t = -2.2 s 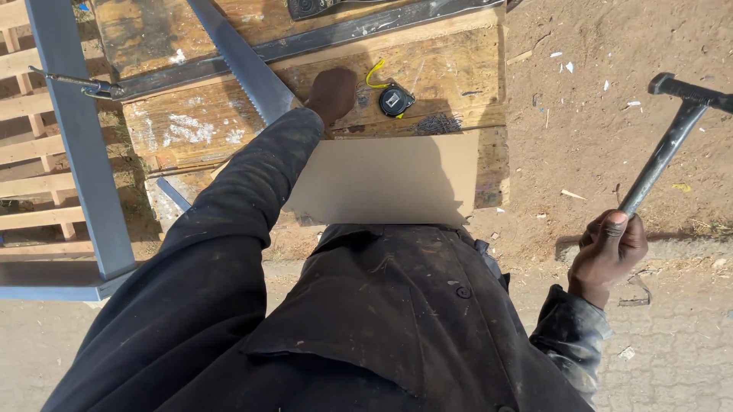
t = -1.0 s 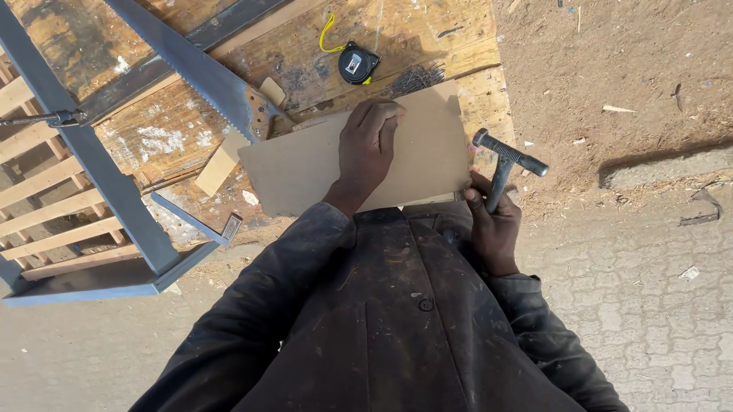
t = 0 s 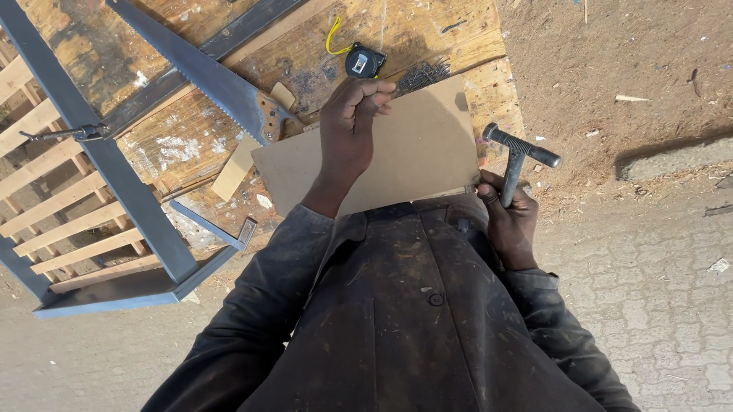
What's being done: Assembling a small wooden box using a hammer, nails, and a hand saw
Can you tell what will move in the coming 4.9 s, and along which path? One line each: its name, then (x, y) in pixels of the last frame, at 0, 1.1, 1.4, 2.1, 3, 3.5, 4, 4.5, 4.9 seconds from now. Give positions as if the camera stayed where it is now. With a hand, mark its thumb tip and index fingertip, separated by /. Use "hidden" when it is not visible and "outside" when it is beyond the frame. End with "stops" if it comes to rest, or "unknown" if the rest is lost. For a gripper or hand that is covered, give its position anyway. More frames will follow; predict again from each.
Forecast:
metal hammer: (513, 169) (482, 196) (479, 195) (481, 196) (486, 192) (486, 195) (487, 192) (516, 158) (534, 148)
thin brown hardboard panel: (366, 150) (360, 164) (360, 165) (360, 167) (375, 168) (376, 168) (366, 169) (360, 168) (358, 167)
left hand: (375, 90)/(388, 83) (396, 108)/(406, 107) (399, 109)/(407, 110) (406, 109)/(412, 109) (242, 127)/(249, 132) (243, 122)/(249, 127) (322, 107)/(327, 107) (440, 95)/(448, 92) (451, 93)/(459, 89)
right hand: (479, 187)/(484, 174) (466, 199)/(475, 178) (465, 197)/(470, 186) (464, 196)/(468, 192) (468, 198)/(477, 196) (466, 198)/(476, 193) (467, 199)/(475, 193) (484, 184)/(484, 179) (505, 178)/(509, 181)

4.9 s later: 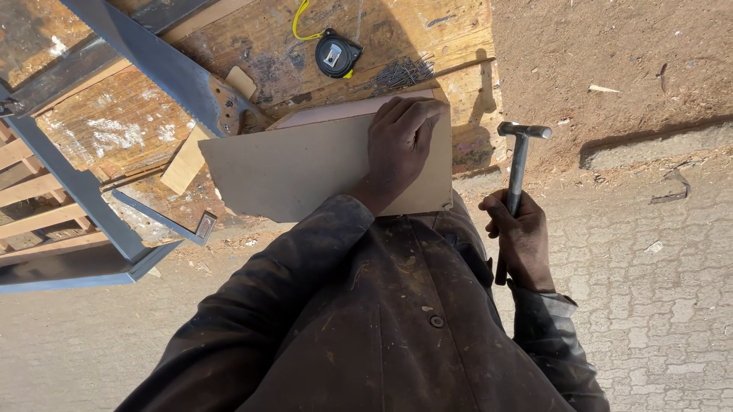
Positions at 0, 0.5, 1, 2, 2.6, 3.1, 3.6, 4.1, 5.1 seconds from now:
metal hammer: (518, 167) (523, 166) (472, 157) (520, 154) (504, 121) (509, 115) (503, 108) (509, 110) (514, 102)
left hand: (438, 108)/(447, 105) (441, 109)/(438, 99) (436, 109)/(431, 99) (431, 114)/(433, 98) (416, 119)/(408, 103) (414, 114)/(405, 100) (361, 145)/(324, 110) (292, 150)/(220, 129) (293, 151)/(224, 133)
right hand: (486, 197)/(489, 198) (509, 231)/(493, 221) (474, 224)/(466, 212) (475, 210)/(491, 215) (448, 167)/(468, 170) (448, 161)/(471, 165) (455, 168)/(475, 166) (452, 163)/(475, 167) (453, 162)/(477, 166)

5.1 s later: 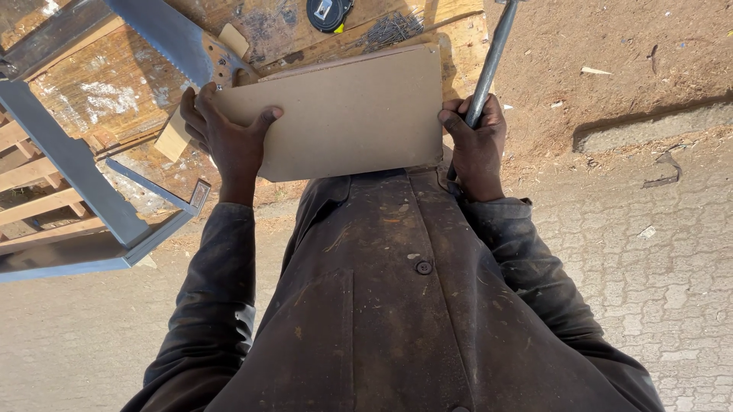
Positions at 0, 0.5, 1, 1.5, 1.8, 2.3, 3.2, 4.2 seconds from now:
metal hammer: (498, 44) (497, 45) (496, 47) (500, 43) (497, 46) (496, 46) (490, 41) (548, 68)
left hand: (282, 102)/(213, 82) (282, 102)/(211, 82) (283, 100)/(211, 79) (283, 101)/(212, 79) (283, 101)/(213, 79) (283, 103)/(213, 81) (283, 104)/(214, 83) (322, 90)/(264, 57)
right hand: (440, 110)/(463, 112) (438, 109)/(463, 111) (440, 110)/(463, 113) (439, 110)/(463, 113) (439, 111)/(463, 113) (440, 113)/(463, 114) (437, 112)/(460, 111) (505, 125)/(511, 128)

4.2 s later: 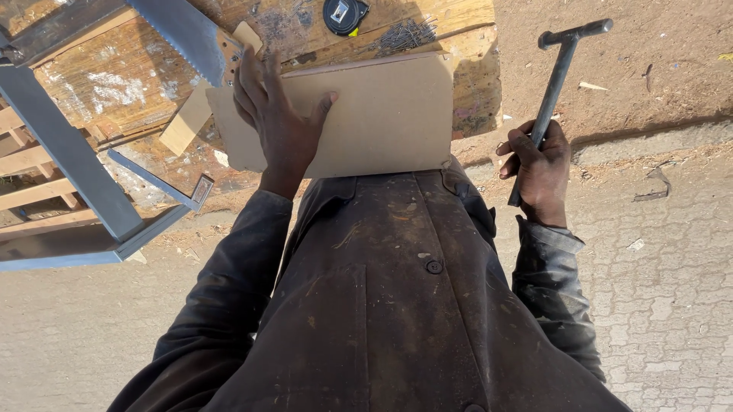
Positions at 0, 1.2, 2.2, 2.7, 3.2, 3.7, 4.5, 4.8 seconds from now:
metal hammer: (557, 80) (496, 103) (529, 104) (574, 184) (473, 99) (487, 83) (528, 77) (585, 82)
left hand: (336, 91)/(280, 55) (422, 81)/(403, 57) (424, 78)/(405, 55) (425, 80)/(406, 56) (425, 79)/(406, 56) (423, 77)/(404, 55) (420, 75)/(406, 55) (327, 26)/(332, 23)
right hand: (512, 133)/(518, 136) (479, 167)/(465, 165) (495, 169)/(480, 170) (507, 186)/(498, 184) (484, 160)/(486, 167) (484, 147)/(486, 159) (519, 143)/(507, 156) (556, 150)/(545, 163)

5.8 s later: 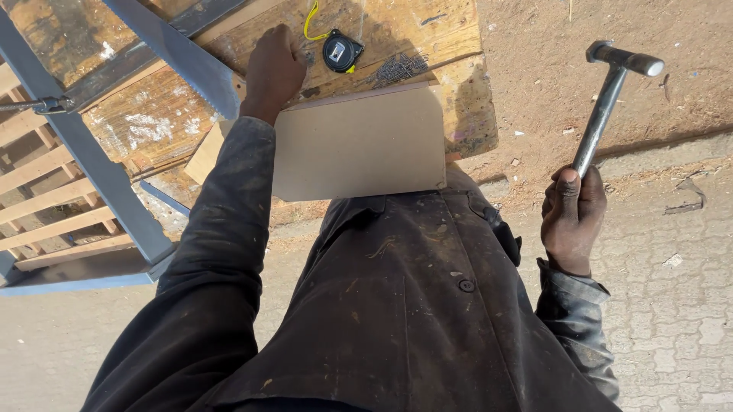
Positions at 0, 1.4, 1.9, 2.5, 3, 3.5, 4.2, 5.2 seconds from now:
metal hammer: (604, 103) (505, 153) (473, 167) (486, 168) (483, 177) (490, 151) (475, 139) (486, 180)
left hand: (295, 51)/(293, 54) (437, 126)/(444, 117) (435, 127)/(434, 113) (432, 128)/(431, 116) (434, 128)/(429, 114) (419, 129)/(417, 108) (323, 140)/(290, 113) (363, 144)/(346, 103)
right hand: (571, 169)/(558, 184) (516, 209)/(507, 215) (493, 217)/(491, 217) (501, 220)/(492, 224) (494, 222)/(490, 225) (479, 204)/(489, 208) (439, 187)/(461, 185) (488, 238)/(481, 242)

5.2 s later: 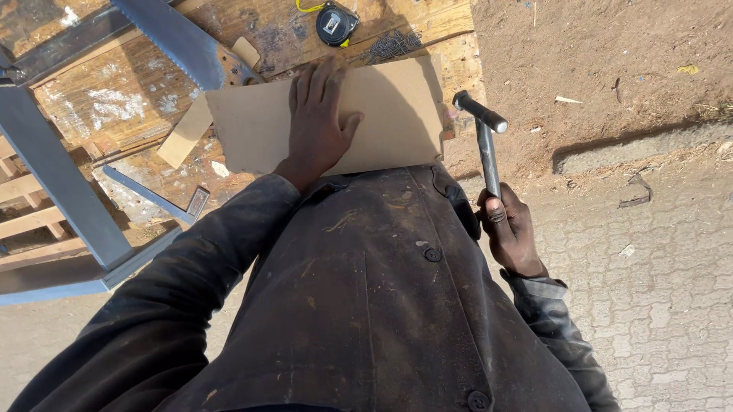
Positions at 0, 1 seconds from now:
metal hammer: (486, 144) (462, 137)
left hand: (359, 115)/(343, 70) (399, 102)/(377, 61)
right hand: (490, 199)/(481, 208) (479, 187)/(475, 198)

